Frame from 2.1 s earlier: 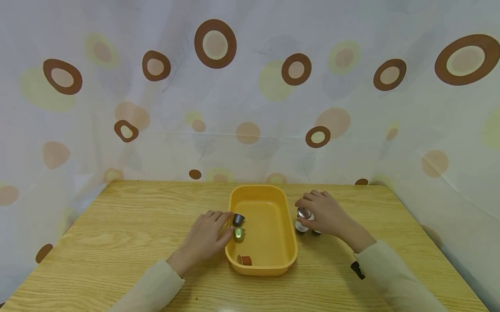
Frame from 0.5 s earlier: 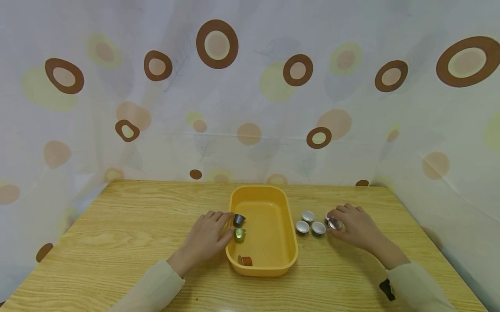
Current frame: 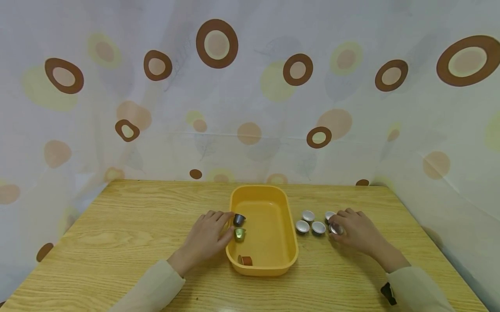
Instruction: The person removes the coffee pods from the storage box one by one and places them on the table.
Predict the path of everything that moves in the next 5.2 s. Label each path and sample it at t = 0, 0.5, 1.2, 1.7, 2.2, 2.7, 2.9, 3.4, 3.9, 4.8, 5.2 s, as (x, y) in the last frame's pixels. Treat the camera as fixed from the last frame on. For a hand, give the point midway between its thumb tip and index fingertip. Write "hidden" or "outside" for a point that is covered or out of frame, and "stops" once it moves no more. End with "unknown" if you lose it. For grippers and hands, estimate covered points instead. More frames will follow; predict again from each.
right hand: (332, 228) (331, 230) (330, 229) (330, 228) (330, 224) (321, 219) (316, 217) (303, 216) (291, 219) (273, 233) (266, 238)

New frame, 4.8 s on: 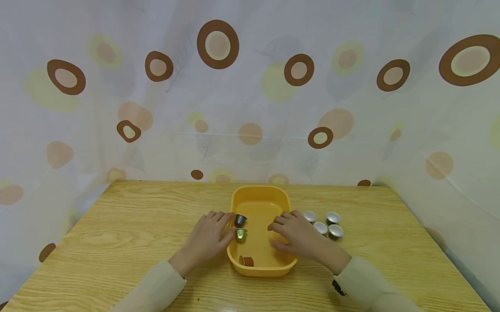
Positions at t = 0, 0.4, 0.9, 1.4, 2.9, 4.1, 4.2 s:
right hand: (275, 233) (267, 238) (257, 247) (250, 253) (249, 254) (251, 251) (251, 250)

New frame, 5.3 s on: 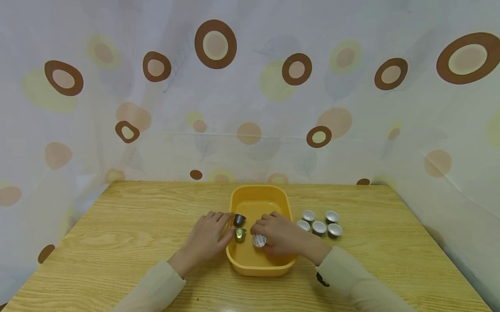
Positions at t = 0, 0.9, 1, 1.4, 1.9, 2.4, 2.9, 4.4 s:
copper-orange coffee pod: (259, 240) (272, 224) (274, 222) (284, 214) (297, 210) (307, 215) (310, 226) (311, 243)
right hand: (261, 238) (274, 222) (276, 221) (286, 213) (298, 209) (305, 213) (310, 224) (311, 241)

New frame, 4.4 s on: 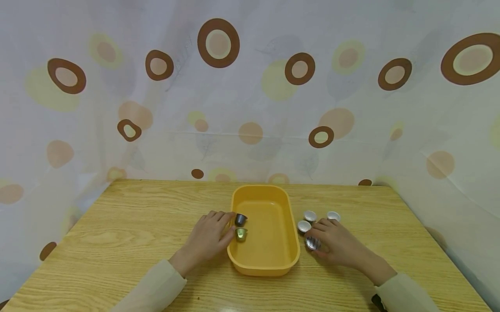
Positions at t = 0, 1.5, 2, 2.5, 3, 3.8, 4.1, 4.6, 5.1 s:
right hand: (313, 242) (310, 233) (301, 224) (286, 222) (274, 223) (259, 227) (255, 228) (249, 230) (247, 233)

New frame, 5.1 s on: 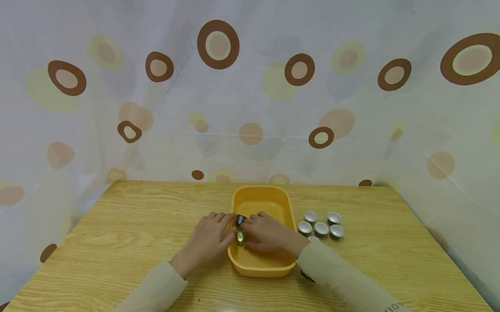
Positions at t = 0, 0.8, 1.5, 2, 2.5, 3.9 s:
green-gold coffee pod: (241, 237) (241, 237) (243, 240) (244, 241) (241, 246) (244, 247)

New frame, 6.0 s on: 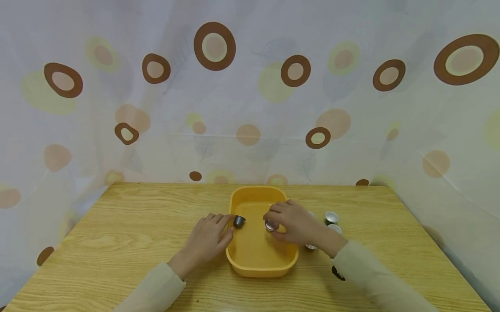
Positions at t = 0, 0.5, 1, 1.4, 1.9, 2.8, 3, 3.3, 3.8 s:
green-gold coffee pod: (272, 224) (282, 218) (296, 216) (308, 220) (320, 227) (330, 238) (330, 240) (329, 242) (329, 245)
right hand: (272, 225) (283, 218) (296, 215) (306, 220) (317, 226) (329, 236) (328, 238) (328, 239) (329, 242)

